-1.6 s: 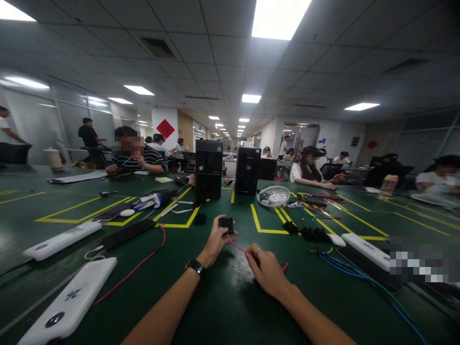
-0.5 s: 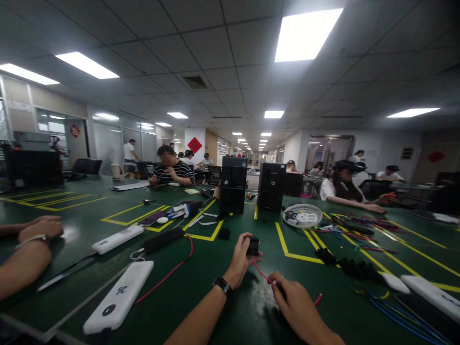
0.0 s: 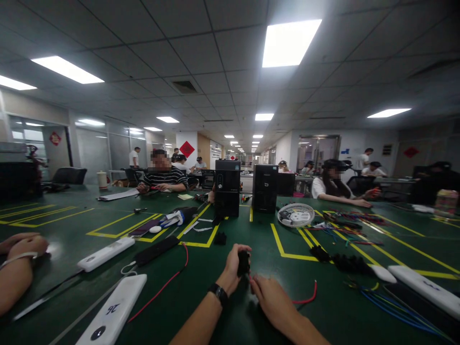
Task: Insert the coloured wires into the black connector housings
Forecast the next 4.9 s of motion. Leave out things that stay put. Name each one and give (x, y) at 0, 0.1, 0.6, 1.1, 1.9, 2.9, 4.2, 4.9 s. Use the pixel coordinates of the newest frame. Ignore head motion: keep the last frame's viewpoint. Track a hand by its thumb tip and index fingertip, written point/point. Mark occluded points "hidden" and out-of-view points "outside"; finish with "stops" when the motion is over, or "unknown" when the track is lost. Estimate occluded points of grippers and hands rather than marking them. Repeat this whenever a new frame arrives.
black connector housing: (244, 262) (247, 264) (238, 260) (240, 255) (246, 269) (236, 241) (231, 238) (231, 238)
red wire: (300, 302) (300, 303) (288, 297) (290, 292) (294, 288) (274, 255) (269, 256) (268, 255)
left hand: (243, 243)/(251, 250) (244, 244)/(250, 251) (235, 247)/(235, 243) (234, 242)/(232, 238) (244, 249)/(245, 249) (203, 238)/(204, 235) (211, 236)/(210, 234) (212, 236)/(210, 233)
right hand: (251, 279)/(250, 289) (252, 283)/(250, 294) (245, 273)/(242, 278) (247, 271)/(243, 285) (257, 263)/(255, 269) (238, 246)/(241, 245) (235, 243)/(235, 242) (235, 242)/(235, 242)

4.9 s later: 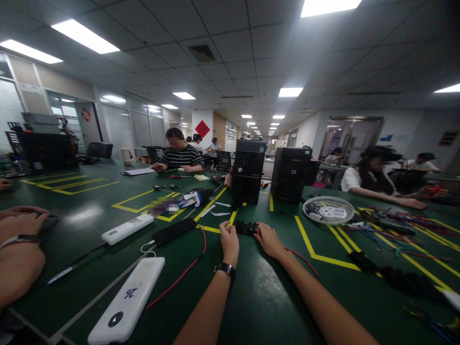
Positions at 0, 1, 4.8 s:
red wire: (296, 254) (296, 254) (267, 321)
right hand: (256, 234)/(256, 233) (256, 234)/(256, 233) (361, 264)/(362, 254)

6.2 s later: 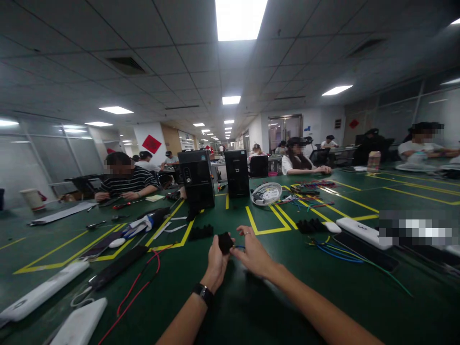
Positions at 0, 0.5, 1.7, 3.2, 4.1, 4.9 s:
black connector housing: (225, 242) (218, 244) (221, 245) (225, 251) (219, 247) (215, 253)
blue wire: (240, 248) (233, 262) (266, 252) (269, 256) (272, 253) (266, 257)
left hand: (220, 235)/(229, 234) (210, 239)/(220, 232) (216, 237)/(224, 230) (223, 240)/(228, 237) (217, 238)/(221, 236) (214, 244)/(214, 240)
right hand: (234, 247)/(236, 231) (229, 267)/(227, 267) (227, 254)/(232, 275) (228, 259)/(239, 272) (231, 263)/(231, 272) (227, 265)/(227, 270)

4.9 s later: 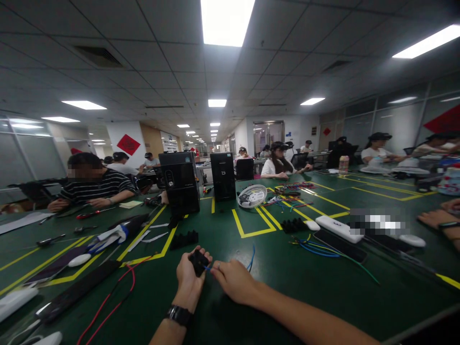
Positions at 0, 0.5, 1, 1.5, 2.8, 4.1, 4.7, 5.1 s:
black connector housing: (198, 262) (198, 262) (198, 256) (187, 254) (204, 232) stops
blue wire: (252, 262) (246, 264) (245, 263) (245, 262) (235, 229) (233, 229) (237, 225) (238, 226)
left hand: (197, 252)/(198, 248) (196, 250)/(198, 246) (194, 246)/(197, 240) (185, 244)/(188, 236) (234, 262)/(237, 257) (238, 264)/(240, 254) (244, 272)/(245, 257) (247, 278)/(249, 266)
right hand: (211, 274)/(212, 279) (207, 278)/(204, 283) (209, 275)/(208, 286) (214, 265)/(213, 280) (207, 236)/(205, 224) (204, 237)/(205, 223) (216, 212)/(215, 208) (214, 223)/(215, 226)

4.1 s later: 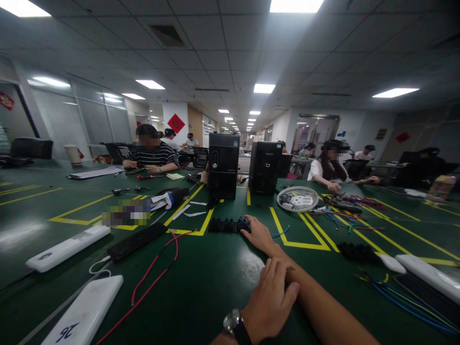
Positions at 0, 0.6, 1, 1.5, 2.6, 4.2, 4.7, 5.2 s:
blue wire: (280, 234) (287, 232) (286, 232) (278, 231) (275, 232) (95, 291) (176, 290) (176, 290)
black connector housing: (346, 250) (346, 250) (346, 250) (346, 250) (346, 250) (346, 250) (346, 250) (300, 254)
left hand: (296, 286)/(298, 273) (304, 299)/(306, 279) (308, 309)/(311, 294) (310, 314)/(313, 299) (310, 313)/(313, 299) unknown
right hand: (243, 230)/(245, 216) (260, 209)/(260, 203) (256, 219)/(255, 222) (247, 229)/(246, 224) (246, 228)/(243, 223) (172, 204)/(169, 213) (244, 225)/(245, 223) unknown

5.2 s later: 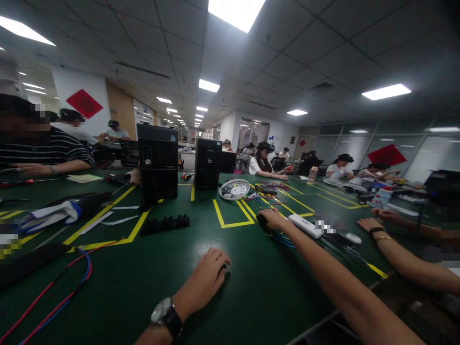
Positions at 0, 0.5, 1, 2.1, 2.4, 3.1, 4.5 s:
black connector housing: (235, 232) (201, 246) (211, 250) (190, 238) (183, 238) (187, 243) (193, 241)
yellow-green wire: hidden hidden (278, 239) (204, 234) (233, 250) (233, 254) (238, 258)
left hand: (225, 267)/(231, 264) (204, 237)/(211, 238) (212, 242)/(217, 241) (181, 233)/(189, 225) (172, 230)/(182, 226) (182, 234)/(186, 230) (189, 237)/(197, 231)

